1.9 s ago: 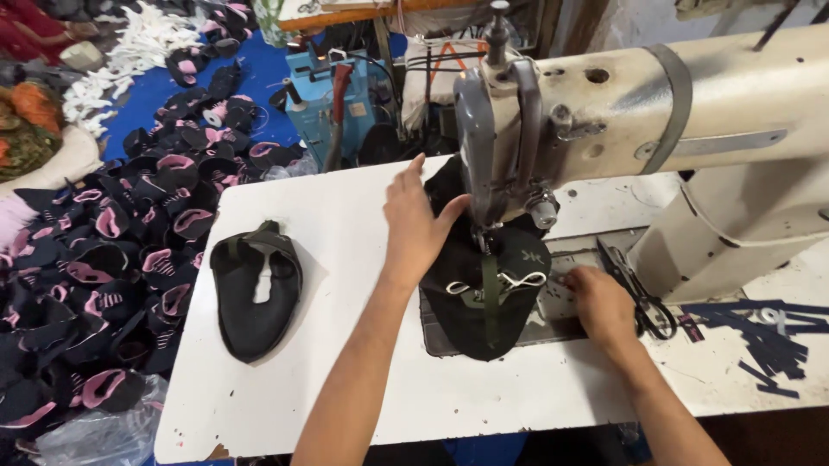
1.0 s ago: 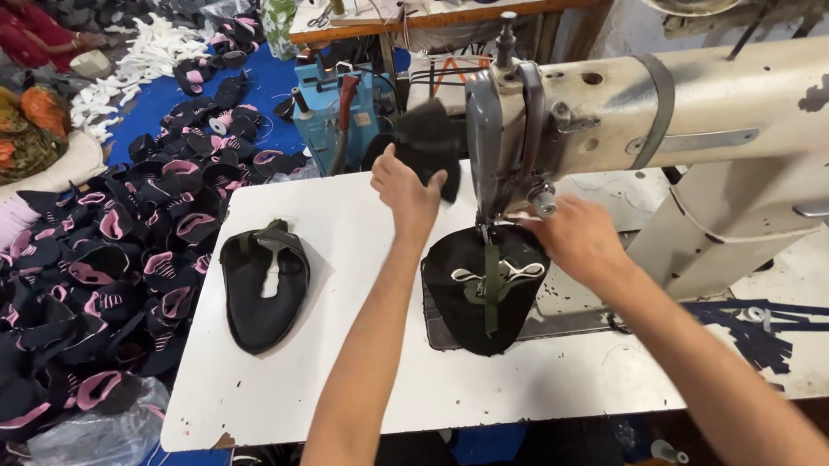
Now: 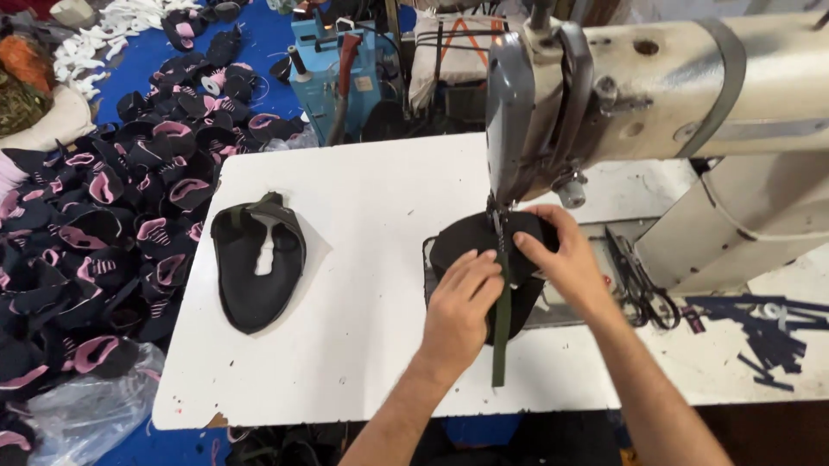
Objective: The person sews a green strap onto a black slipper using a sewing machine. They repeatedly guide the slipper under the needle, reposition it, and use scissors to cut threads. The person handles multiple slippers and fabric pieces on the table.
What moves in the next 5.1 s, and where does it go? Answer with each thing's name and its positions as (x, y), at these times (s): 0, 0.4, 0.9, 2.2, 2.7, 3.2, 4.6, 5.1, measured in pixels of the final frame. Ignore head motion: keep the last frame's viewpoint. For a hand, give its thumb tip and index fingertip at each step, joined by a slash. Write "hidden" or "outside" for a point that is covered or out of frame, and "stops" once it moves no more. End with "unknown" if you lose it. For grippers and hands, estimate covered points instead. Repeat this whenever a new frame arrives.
black slipper upper with green strap: (492, 269) (504, 279) (500, 286) (502, 280) (505, 273) (489, 264) (492, 263) (503, 270)
red-handled thread snips: (585, 277) (585, 277) (585, 277) (585, 277) (585, 277) (585, 277) (556, 284) hidden
left hand: (487, 285)/(497, 280) (483, 273)/(494, 269) (484, 263)/(493, 251) (491, 259)/(501, 250) (487, 238)/(480, 234) (479, 238)/(459, 235) (436, 251)/(428, 214) (475, 292)/(484, 266)
right hand: (517, 241)/(526, 217) (516, 227)/(527, 218) (515, 253)/(532, 214) (518, 233)/(526, 221) (545, 210)/(543, 212) (512, 231)/(510, 214) (586, 282)/(592, 275) (528, 305)/(512, 257)

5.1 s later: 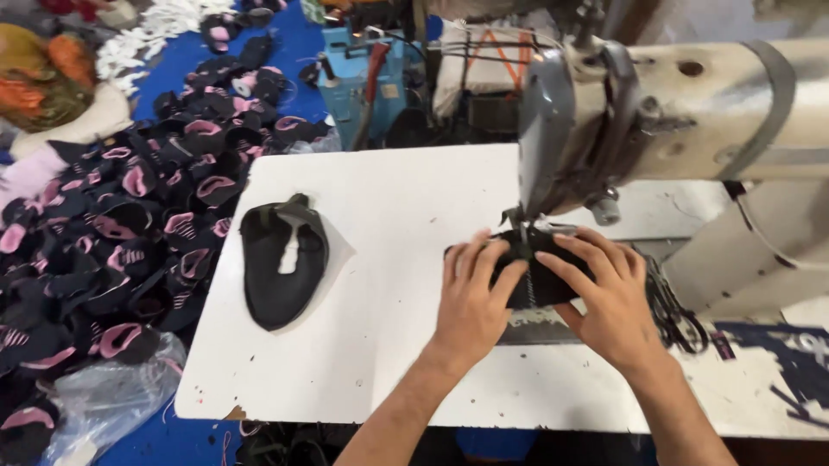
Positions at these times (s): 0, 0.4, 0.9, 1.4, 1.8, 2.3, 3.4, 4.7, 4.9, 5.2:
black slipper upper with green strap: (528, 268) (522, 266) (521, 265) (520, 264) (521, 265) (520, 265) (521, 232) (490, 252) stops
left hand: (501, 289)/(512, 263) (498, 295)/(512, 266) (499, 296)/(511, 266) (496, 292)/(510, 264) (495, 293)/(510, 264) (494, 292)/(508, 262) (499, 255)/(509, 227) (507, 323)/(488, 287) (434, 276)/(437, 256) (494, 262)/(496, 229)
right hand: (554, 305)/(542, 256) (551, 302)/(536, 257) (550, 300)/(535, 255) (548, 299)/(534, 255) (550, 300)/(535, 254) (549, 306)/(537, 261) (572, 271)/(549, 230) (800, 286)/(824, 262) (714, 268)/(713, 258) (510, 305)/(510, 311)

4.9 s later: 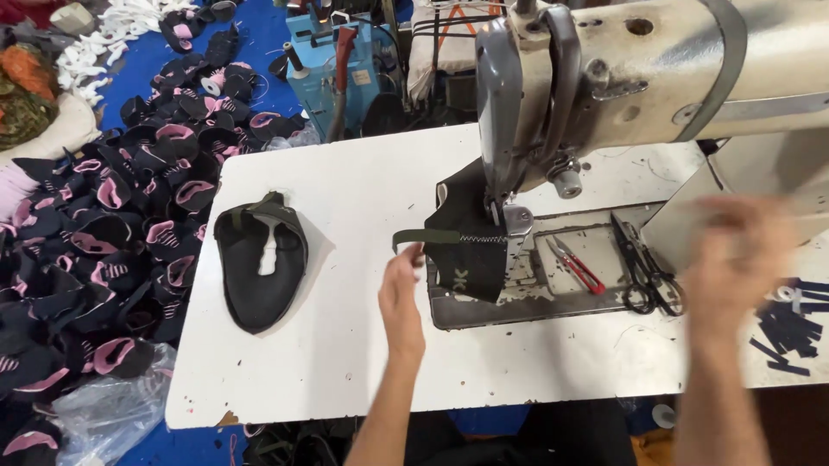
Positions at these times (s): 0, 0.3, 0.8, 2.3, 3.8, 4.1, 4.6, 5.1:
black slipper upper with green strap: (469, 236) (473, 231) (475, 233) (469, 216) (501, 270) (493, 258) (494, 264) (501, 261)
left hand: (415, 263)/(417, 244) (470, 244)/(469, 212) (487, 235)/(482, 234) (462, 216)/(446, 208) (493, 267)/(493, 232) (494, 266)/(500, 260) (497, 261)/(503, 255) (476, 248)/(491, 237)
right hand: (691, 233)/(689, 223) (494, 286)/(495, 292) (515, 273)/(510, 278) (794, 216)/(793, 208) (521, 245)/(535, 219) (521, 236)/(534, 218) (517, 220)/(531, 211) (517, 211)/(526, 204)

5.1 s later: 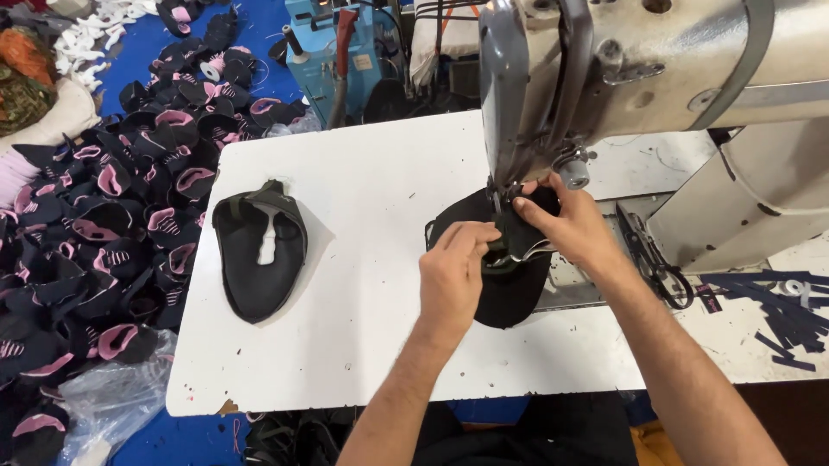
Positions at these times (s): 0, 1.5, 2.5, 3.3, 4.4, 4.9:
black slipper upper with green strap: (503, 256) (504, 255) (491, 239) (493, 236) (512, 233) (497, 213)
left hand: (477, 243)/(493, 232) (485, 243)/(501, 223) (475, 218)/(459, 211) (446, 223)/(431, 204) (488, 255)/(492, 256) (488, 238)/(490, 239)
right hand: (520, 203)/(529, 196) (781, 226)/(784, 211) (804, 219)/(789, 200) (788, 261)/(814, 241) (578, 266)/(588, 227) (526, 245)/(518, 225)

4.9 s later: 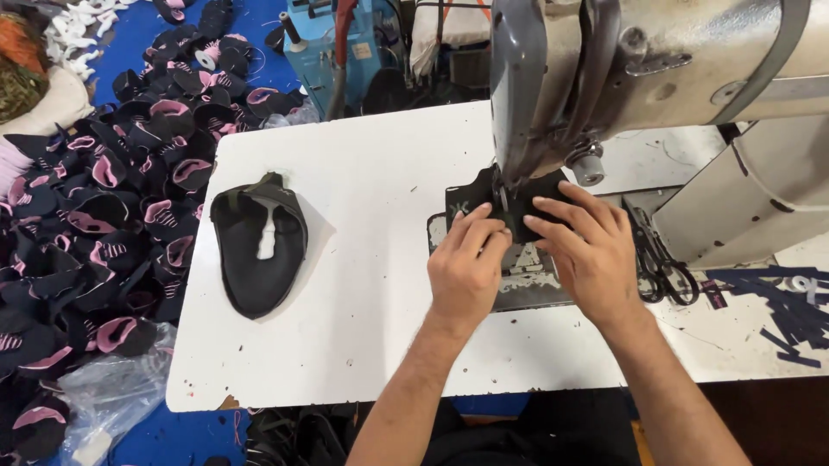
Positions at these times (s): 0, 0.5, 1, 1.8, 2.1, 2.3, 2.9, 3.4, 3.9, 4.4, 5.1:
black slipper upper with green strap: (508, 207) (513, 187) (484, 185) stops
black slipper upper with green strap: (259, 247) (259, 247) (259, 247) (375, 338) (420, 324) (427, 339) (410, 282) (418, 289) (530, 395) (517, 262) (508, 243)
left hand: (500, 232)/(503, 233) (494, 208)/(495, 216) (328, 238)/(286, 229) (308, 350)/(325, 318) (372, 322)/(376, 298) (380, 317)/(386, 292) (439, 330)/(434, 310) (461, 329)/(435, 306) (535, 415)/(505, 358) (499, 241)/(487, 231) (492, 198)/(487, 192)
right hand: (538, 239)/(531, 218) (780, 194)/(804, 159) (727, 365)/(713, 343) (463, 349)/(472, 294) (486, 343)/(500, 318) (476, 340)/(475, 321) (519, 352)/(515, 353) (509, 416)/(503, 406) (554, 395)/(548, 333) (539, 237)/(557, 214) (558, 199)/(562, 196)

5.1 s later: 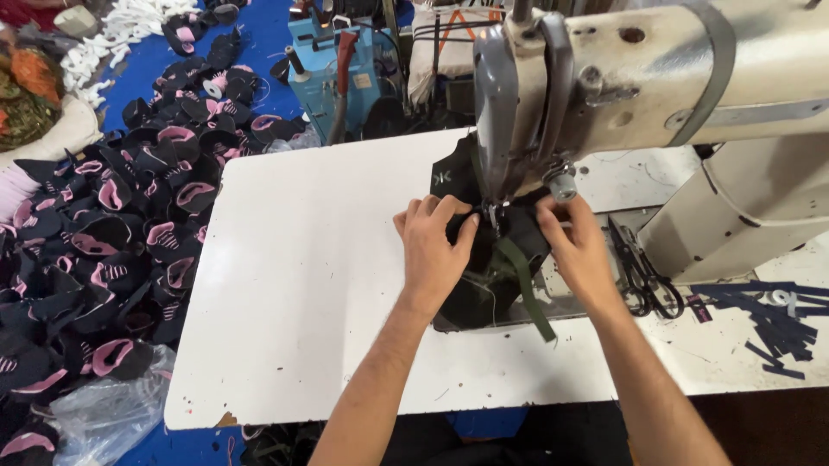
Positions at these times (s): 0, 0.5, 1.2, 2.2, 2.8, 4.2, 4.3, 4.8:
black slipper upper with green strap: (466, 175) (470, 152) (433, 153) (399, 193) stops
black slipper upper with green strap: (490, 261) (482, 263) (482, 263) (488, 269) (484, 263) (475, 278) stops
red-handled thread snips: hidden (592, 246) hidden hidden (499, 274) (599, 338) (603, 332) (574, 320)
left hand: (473, 219)/(468, 214) (479, 162)/(449, 111) (444, 144)/(410, 122) (477, 273)/(473, 270) (476, 273)/(472, 272) (419, 449)/(420, 451) outside (535, 387)/(543, 379)
right hand: (536, 220)/(541, 217) (598, 249)/(591, 251) (532, 201)/(536, 189) (597, 344)/(568, 346) (519, 273)/(504, 304) (607, 329)/(586, 352) (618, 318)/(598, 335) (582, 379)/(554, 361)

